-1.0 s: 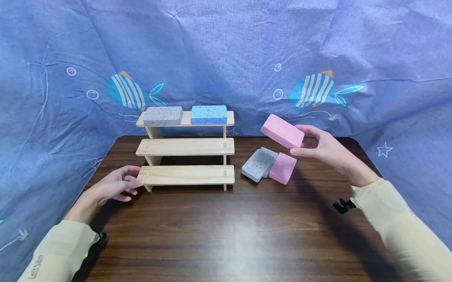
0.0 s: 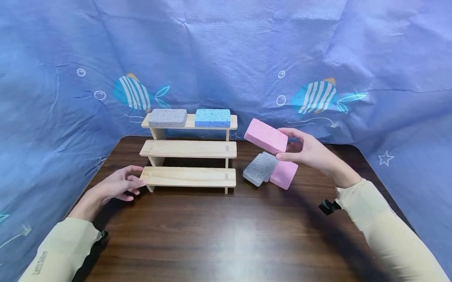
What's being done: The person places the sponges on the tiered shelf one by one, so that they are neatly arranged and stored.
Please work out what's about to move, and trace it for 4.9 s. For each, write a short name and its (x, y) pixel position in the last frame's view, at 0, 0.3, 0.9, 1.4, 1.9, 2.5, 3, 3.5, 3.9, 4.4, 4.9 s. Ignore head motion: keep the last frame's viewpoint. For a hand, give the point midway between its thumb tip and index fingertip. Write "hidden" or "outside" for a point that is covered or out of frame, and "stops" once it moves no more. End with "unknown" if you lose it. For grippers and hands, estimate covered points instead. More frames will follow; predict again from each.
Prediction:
pink sponge: (266, 136) (260, 137) (245, 139) (229, 137) (214, 133) (202, 133) (177, 136) (170, 137) (166, 140) (164, 145) (162, 146)
right hand: (277, 144) (272, 145) (258, 144) (242, 141) (227, 138) (214, 138) (191, 141) (181, 141) (176, 143) (172, 147) (172, 148)

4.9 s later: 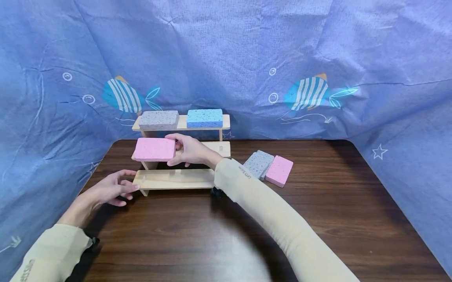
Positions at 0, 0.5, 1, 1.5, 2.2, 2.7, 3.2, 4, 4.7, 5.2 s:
pink sponge: (279, 171) (279, 171) (279, 171) (279, 171) (279, 171) (279, 171) (279, 171) (278, 170) (270, 177) (270, 177)
right hand: (164, 150) (164, 148) (165, 149) (165, 149) (177, 149) (225, 140) (273, 144) (286, 170) (280, 175) (279, 175)

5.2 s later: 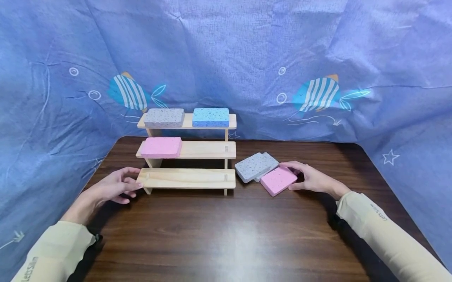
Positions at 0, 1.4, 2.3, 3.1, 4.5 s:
pink sponge: (278, 180) (295, 176) (294, 179) stops
right hand: (285, 177) (308, 171) (308, 176) stops

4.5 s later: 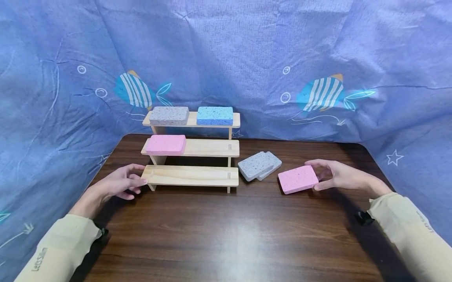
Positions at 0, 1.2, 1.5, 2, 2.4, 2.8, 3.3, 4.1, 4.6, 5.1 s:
pink sponge: (297, 179) (283, 165) (271, 157) (248, 146) (236, 143) (227, 143) (220, 143) (213, 143) stops
right hand: (311, 176) (298, 164) (287, 159) (263, 147) (251, 144) (241, 144) (233, 142) (226, 142) stops

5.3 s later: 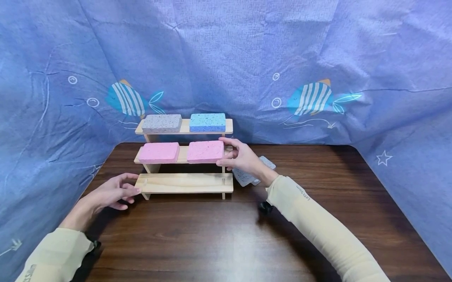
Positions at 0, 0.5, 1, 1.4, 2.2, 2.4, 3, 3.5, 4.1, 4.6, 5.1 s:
right hand: (218, 150) (218, 150) (218, 150) (217, 154) (219, 150) (227, 146) (261, 143) (260, 160) (260, 167) (260, 169) (259, 171)

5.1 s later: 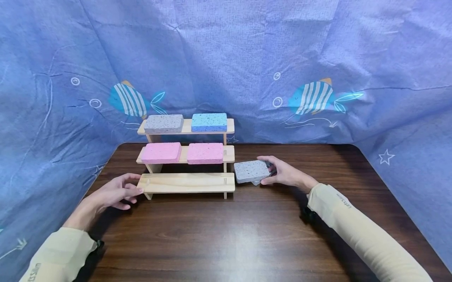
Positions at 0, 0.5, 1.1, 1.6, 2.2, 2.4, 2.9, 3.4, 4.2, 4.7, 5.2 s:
gray speckled sponge: (251, 171) (252, 171) (255, 172) (254, 168) (251, 166) (253, 165) (252, 164) (251, 164) (218, 167) (195, 180) (178, 183)
right hand: (260, 170) (261, 170) (263, 169) (262, 165) (264, 163) (265, 163) (265, 161) (263, 160) (230, 164) (201, 177) (186, 181)

